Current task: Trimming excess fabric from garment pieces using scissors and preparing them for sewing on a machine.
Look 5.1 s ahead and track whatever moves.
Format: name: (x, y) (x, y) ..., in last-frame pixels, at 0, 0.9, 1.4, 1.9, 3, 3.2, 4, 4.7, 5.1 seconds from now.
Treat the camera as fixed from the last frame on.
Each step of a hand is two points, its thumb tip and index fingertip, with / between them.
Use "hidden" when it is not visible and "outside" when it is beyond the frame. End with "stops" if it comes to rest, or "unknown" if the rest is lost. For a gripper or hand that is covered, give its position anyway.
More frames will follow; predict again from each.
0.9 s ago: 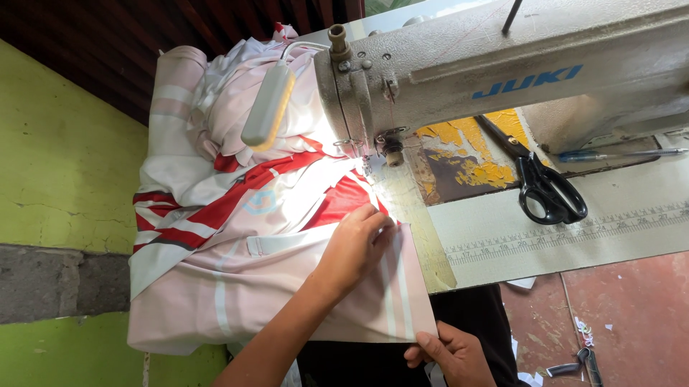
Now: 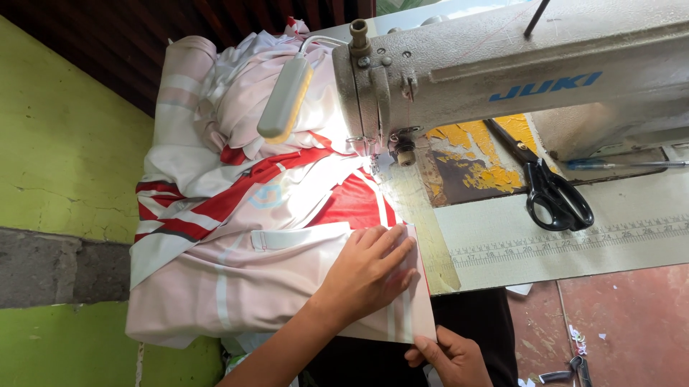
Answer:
pink, white and red jersey: (282, 245) (260, 229) (254, 226) (254, 227) (257, 233) (255, 233) (251, 233) (247, 233) (244, 227)
left hand: (414, 268)/(412, 241) (385, 218)/(380, 192) (379, 207)/(374, 179) (380, 206)/(375, 178) (386, 257)/(381, 264) (384, 257)/(383, 262) (369, 245)/(376, 213) (380, 260)/(375, 219) (375, 236)/(371, 198)
right hand: (418, 338)/(411, 352) (520, 285)/(505, 281) (589, 205)/(573, 203) (631, 165)/(658, 142) (416, 271)/(408, 250) (400, 261)/(397, 257) (381, 271)/(385, 271) (389, 273)/(385, 272) (383, 246)/(383, 247)

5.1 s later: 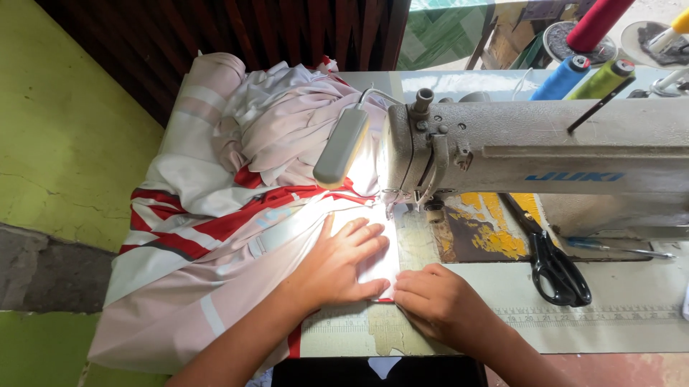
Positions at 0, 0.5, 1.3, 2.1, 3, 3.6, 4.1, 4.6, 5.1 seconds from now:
pink, white and red jersey: (254, 258) (249, 255) (248, 252) (236, 244) (234, 241) (235, 239) (241, 239) (258, 216) (258, 211)
left hand: (386, 286)/(385, 246) (383, 263)/(380, 225) (367, 275)/(387, 262) (358, 230)/(378, 222) (360, 230)/(381, 217) (371, 211)/(380, 206) (374, 212)/(379, 208) (331, 218)/(332, 219) (307, 218)/(313, 220)
right hand: (397, 300)/(396, 300) (393, 279)/(391, 279) (412, 277)/(400, 265) (446, 252)/(424, 243) (601, 266)/(617, 246) unknown

